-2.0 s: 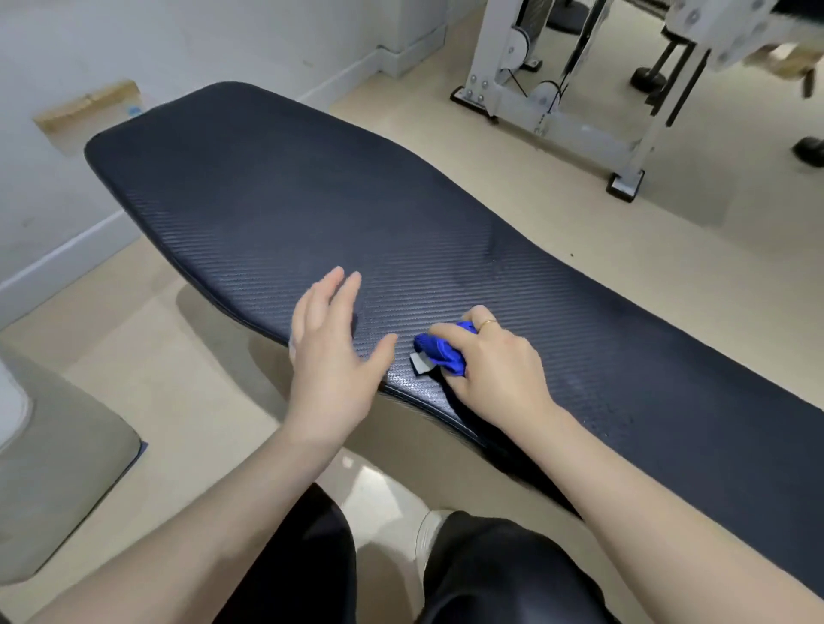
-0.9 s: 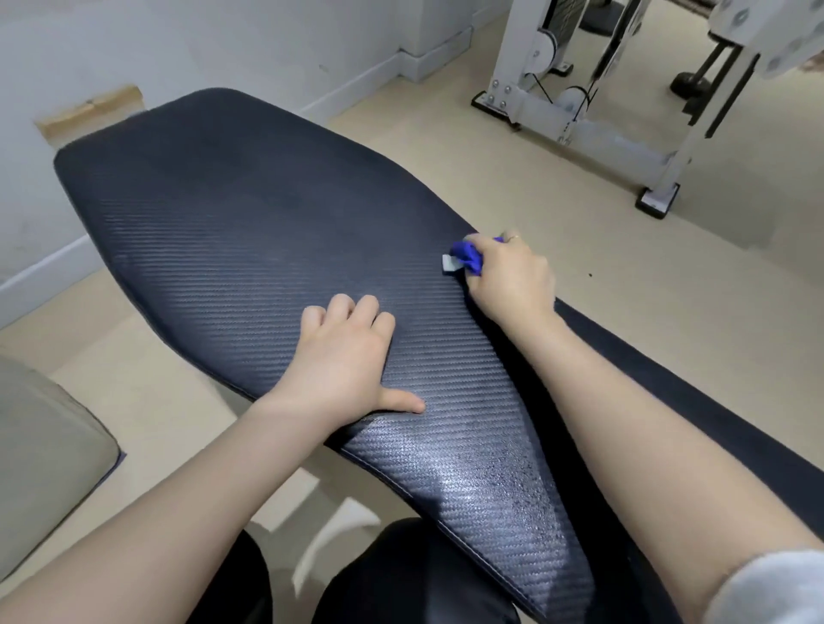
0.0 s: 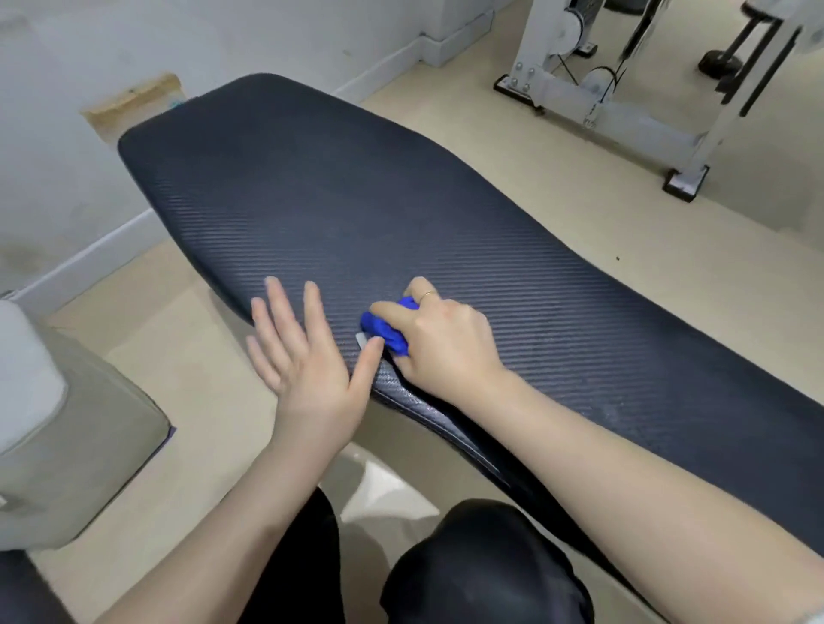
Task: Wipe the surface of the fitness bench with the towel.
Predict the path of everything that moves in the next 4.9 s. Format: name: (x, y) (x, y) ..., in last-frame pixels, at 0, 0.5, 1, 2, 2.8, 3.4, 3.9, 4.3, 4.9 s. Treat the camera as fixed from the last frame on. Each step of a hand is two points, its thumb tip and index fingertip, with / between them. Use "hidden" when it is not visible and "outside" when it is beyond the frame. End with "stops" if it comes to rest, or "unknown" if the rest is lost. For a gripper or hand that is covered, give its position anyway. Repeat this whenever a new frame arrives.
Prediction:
blue towel with white tag: (389, 329) (492, 443) (534, 477) (596, 487) (503, 342) (539, 309) (569, 278) (588, 274) (629, 304)
left hand: (373, 334)/(305, 282) (396, 401)/(372, 407) (428, 405)/(402, 398) (513, 459)/(437, 424) (528, 467)/(446, 414) (622, 430)/(554, 328) (630, 416)/(558, 305) (626, 452)/(539, 364) (620, 421)/(552, 316)
right hand: (387, 341)/(377, 316) (488, 453)/(460, 431) (535, 491)/(497, 463) (599, 499)/(559, 496) (523, 349)/(480, 344) (553, 317)/(520, 302) (580, 282)/(551, 267) (601, 279)/(566, 270) (647, 317)/(609, 302)

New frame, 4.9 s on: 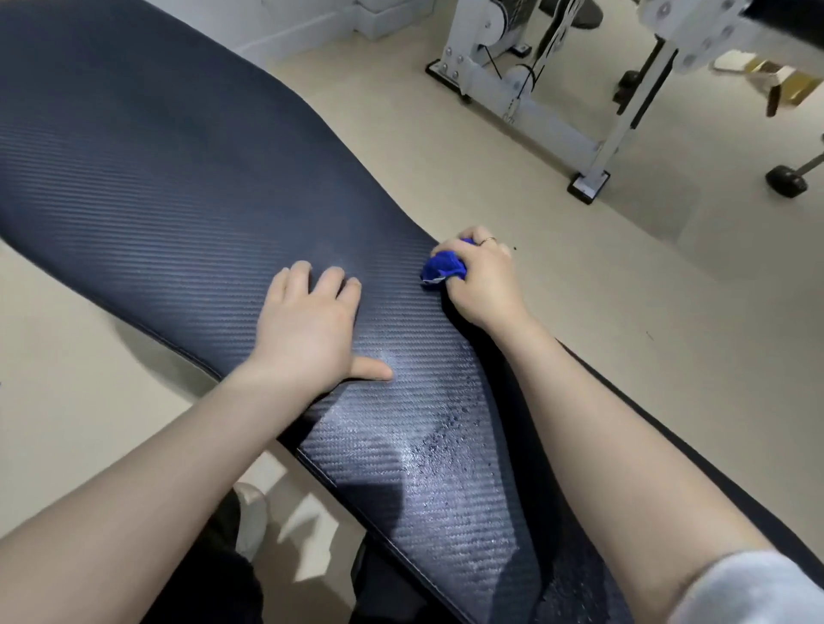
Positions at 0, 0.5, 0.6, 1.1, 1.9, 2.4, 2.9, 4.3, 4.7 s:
blue towel with white tag: (445, 266) (471, 288) (446, 336) (414, 364) (343, 427) (341, 465) (418, 476) (487, 475) (433, 408)
left hand: (400, 369)/(358, 268) (335, 338)/(278, 289) (301, 355)/(210, 325) (308, 424)/(306, 426) (300, 425)/(298, 433) (292, 415)/(290, 430) (291, 412)/(283, 418) (373, 479)/(302, 453) (359, 480)/(291, 426)
right hand: (459, 280)/(430, 263) (478, 303)/(461, 274) (453, 349)/(433, 308) (418, 372)/(410, 349) (342, 436)/(312, 415) (341, 477)/(312, 460) (412, 491)/(390, 468) (504, 482)/(464, 463) (456, 411)/(411, 400)

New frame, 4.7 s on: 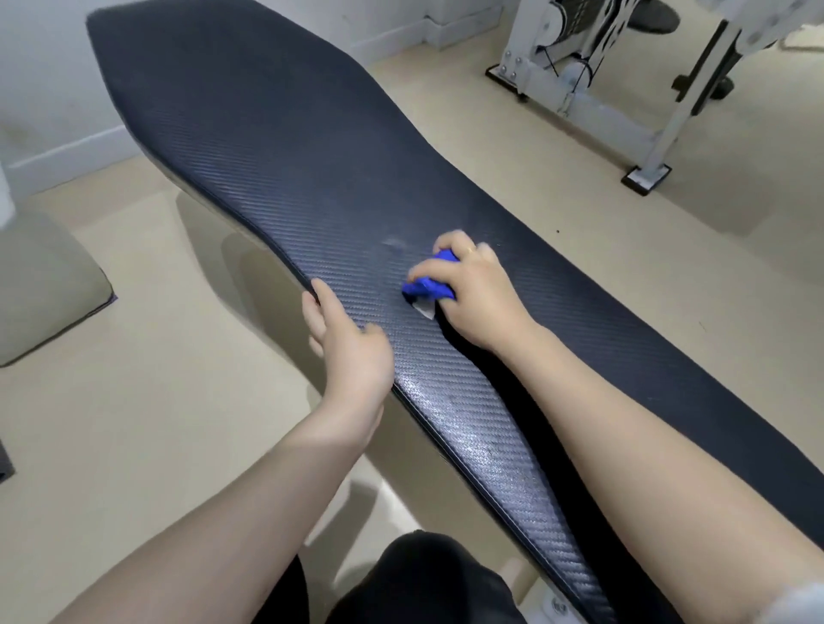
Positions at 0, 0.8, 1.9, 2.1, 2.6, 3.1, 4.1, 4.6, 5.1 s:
blue towel with white tag: (431, 283) (474, 238) (448, 366) (468, 414) (502, 446) (543, 468) (594, 508) (629, 590) outside
left hand: (362, 322)/(314, 271) (411, 317)/(319, 298) (407, 390)/(403, 344) (407, 409)/(408, 351) (445, 456)/(439, 416) (492, 487)/(481, 430) (555, 575)/(514, 522) outside/(523, 581) outside/(588, 598)
right hand: (451, 287)/(413, 275) (481, 249)/(457, 223) (462, 393)/(426, 357) (478, 434)/(443, 402) (522, 473)/(478, 442) (555, 482)/(513, 469) (618, 507)/(558, 493) (654, 597)/(596, 582) outside/(625, 619)

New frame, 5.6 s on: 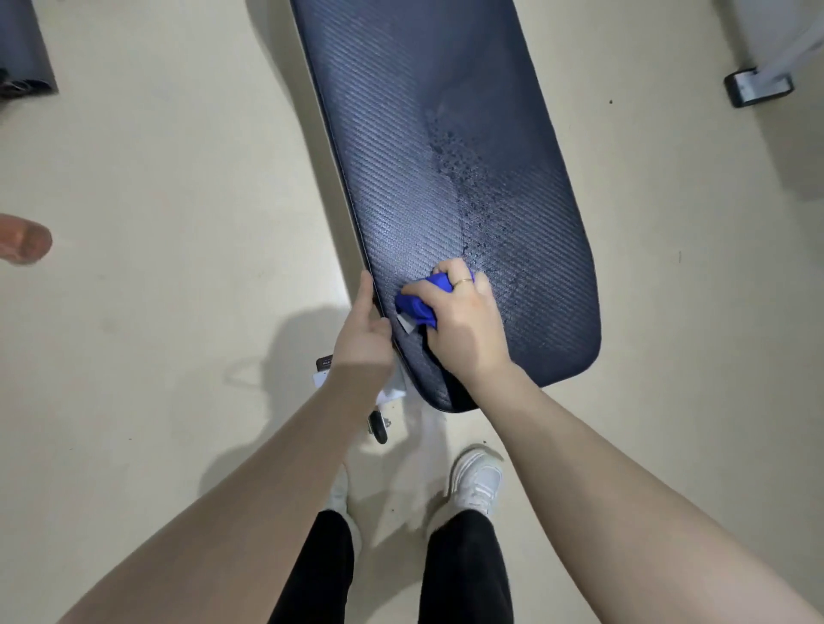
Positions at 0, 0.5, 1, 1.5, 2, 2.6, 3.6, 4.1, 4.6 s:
blue towel with white tag: (422, 301) (446, 275) (453, 250) (489, 205) (494, 70) (451, 29) (436, 108) (424, 91) (424, 121)
left hand: (393, 327)/(383, 267) (391, 303)/(365, 264) (385, 303)/(362, 262) (380, 240)/(356, 210) (381, 104)/(353, 54) (393, 140)/(363, 71) (409, 140)/(343, 67) stops
right hand: (433, 322)/(404, 295) (457, 294)/(430, 262) (459, 267)/(435, 238) (470, 202)/(483, 172) (510, 38)/(508, 18) outside (415, 135)/(423, 106) (422, 137)/(407, 109) (423, 161)/(407, 132)

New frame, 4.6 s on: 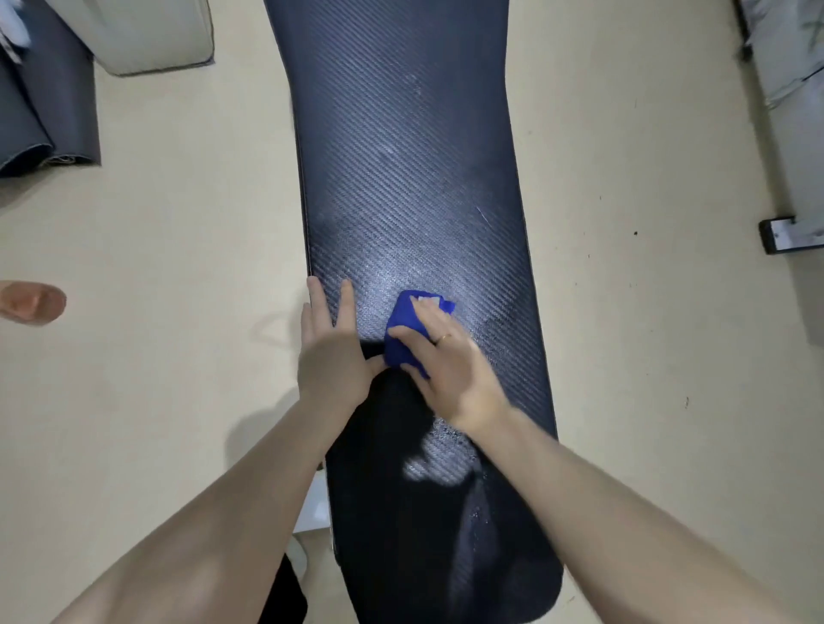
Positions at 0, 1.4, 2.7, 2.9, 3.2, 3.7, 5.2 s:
blue towel with white tag: (413, 328) (460, 360) (504, 376) (455, 457) (518, 399) (524, 457) (557, 525)
left hand: (392, 349)/(343, 274) (391, 405)/(355, 322) (391, 473)/(346, 426) (398, 506)/(351, 462) (405, 518)/(347, 439) (373, 540)/(361, 511) (407, 577)/(338, 536)
right hand: (406, 369)/(394, 337) (458, 397)/(444, 363) (500, 413)/(486, 381) (454, 508)/(435, 472) (515, 429)/(504, 396) (515, 490)/(508, 457) (551, 550)/(548, 515)

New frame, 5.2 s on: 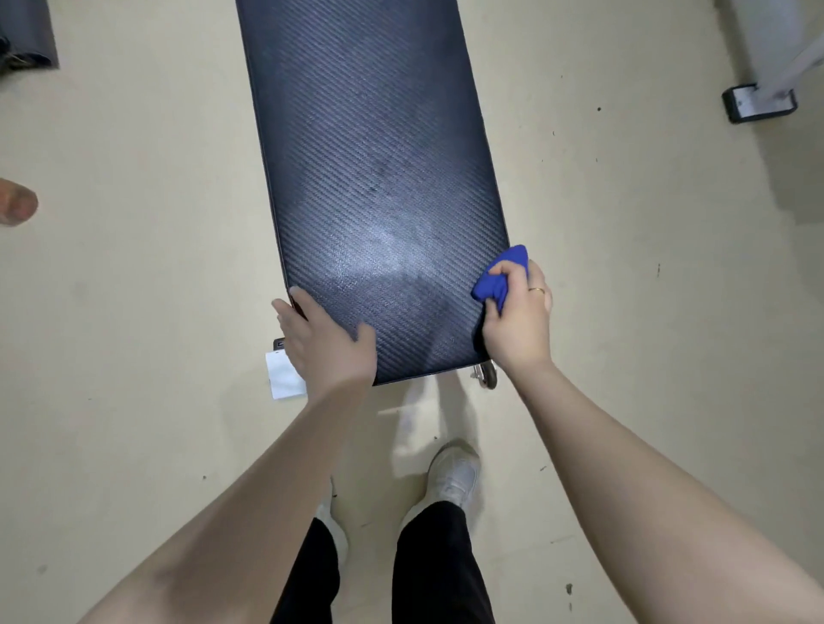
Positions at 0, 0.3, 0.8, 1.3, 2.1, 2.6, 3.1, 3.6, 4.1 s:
blue towel with white tag: (502, 275) (499, 316) (504, 278) (502, 250) (507, 229) (458, 30) outside outside outside
left hand: (360, 322)/(292, 291) (404, 295)/(309, 250) (424, 273)/(342, 227) (442, 219)/(365, 166) (391, 122)/(383, 77) outside outside outside outside
right hand: (498, 300)/(494, 269) (493, 329)/(494, 305) (493, 289)/(490, 270) (490, 257)/(488, 241) (490, 233)/(536, 213) (442, 16)/(483, 30) outside outside outside

